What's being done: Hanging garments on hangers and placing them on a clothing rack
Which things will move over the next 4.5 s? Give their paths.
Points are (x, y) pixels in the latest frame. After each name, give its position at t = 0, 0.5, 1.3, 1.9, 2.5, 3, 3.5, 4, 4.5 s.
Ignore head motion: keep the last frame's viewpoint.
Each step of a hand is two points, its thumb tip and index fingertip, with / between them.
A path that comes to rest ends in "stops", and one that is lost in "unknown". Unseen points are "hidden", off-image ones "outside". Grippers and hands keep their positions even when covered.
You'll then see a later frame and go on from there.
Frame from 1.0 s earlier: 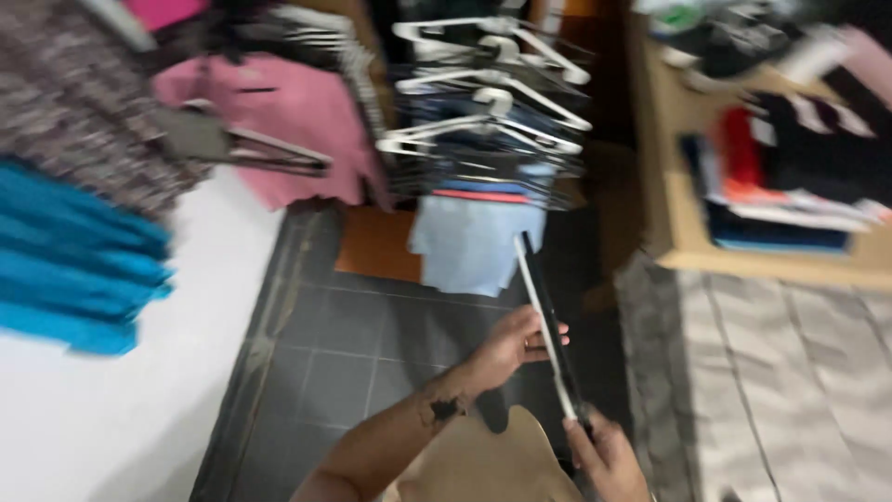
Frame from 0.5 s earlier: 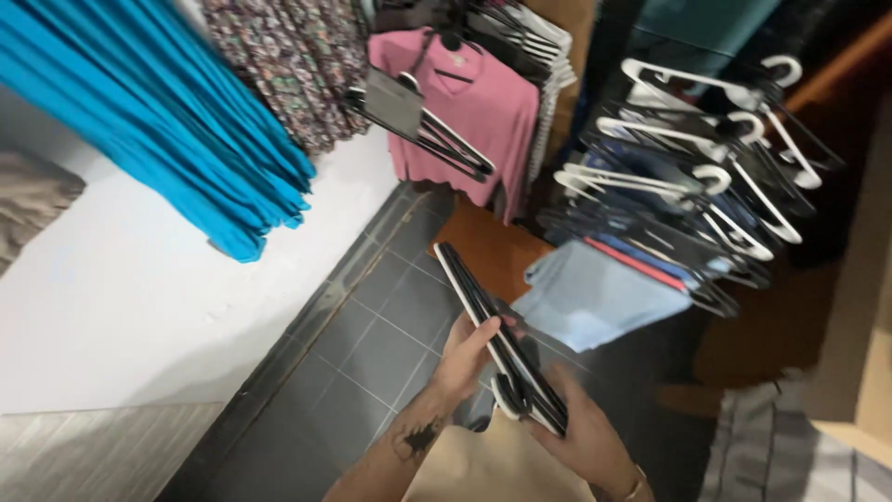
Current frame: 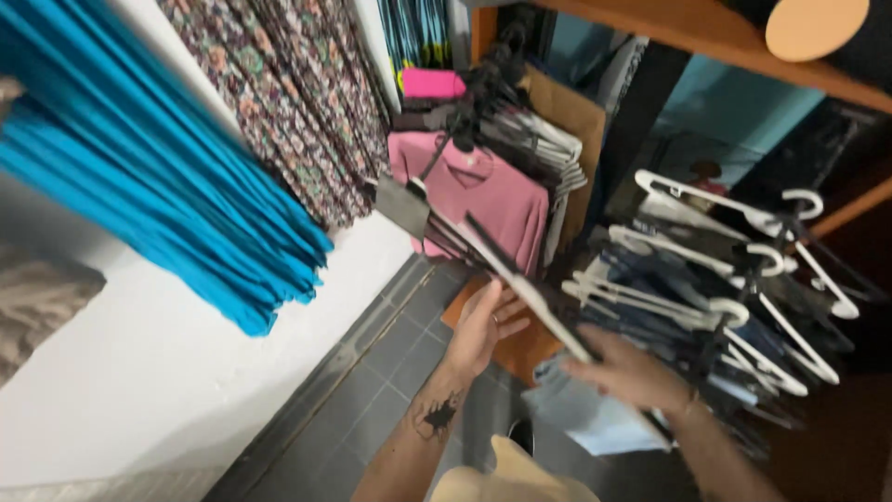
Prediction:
bunch of black and white hangers: (555, 321) (508, 207) (459, 200) (439, 200) stops
left hand: (498, 286)/(521, 298) (440, 215)/(434, 192) (404, 160)/(408, 140) (448, 258)/(458, 247) (509, 427)/(517, 426) outside outside outside outside
right hand: (556, 365)/(551, 324) (515, 221)/(532, 236) (461, 207)/(474, 217) (535, 332)/(530, 330) outside outside outside outside outside

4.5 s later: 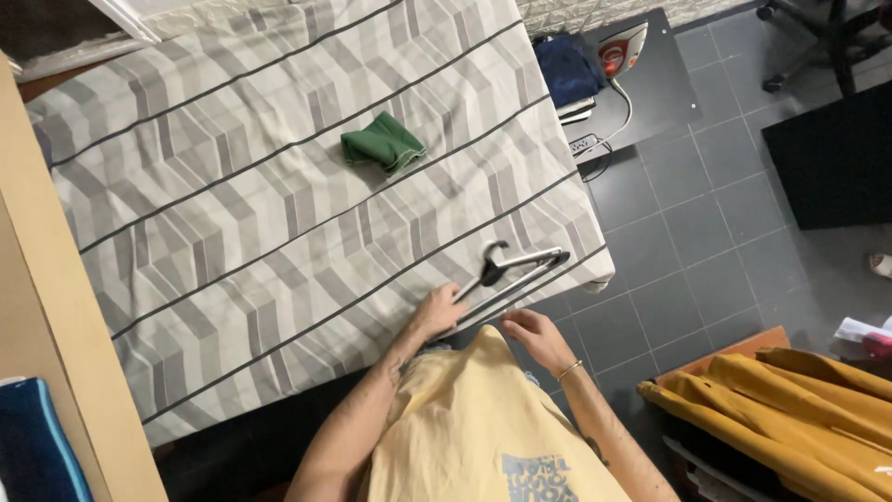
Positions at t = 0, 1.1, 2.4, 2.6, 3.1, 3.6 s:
small bunch of dark and white hangers: (500, 280) (433, 384) outside outside outside outside
left hand: (469, 305)/(461, 301) (464, 416)/(452, 398) outside outside outside outside
right hand: (504, 323)/(502, 320) (483, 401)/(507, 396) outside outside outside outside

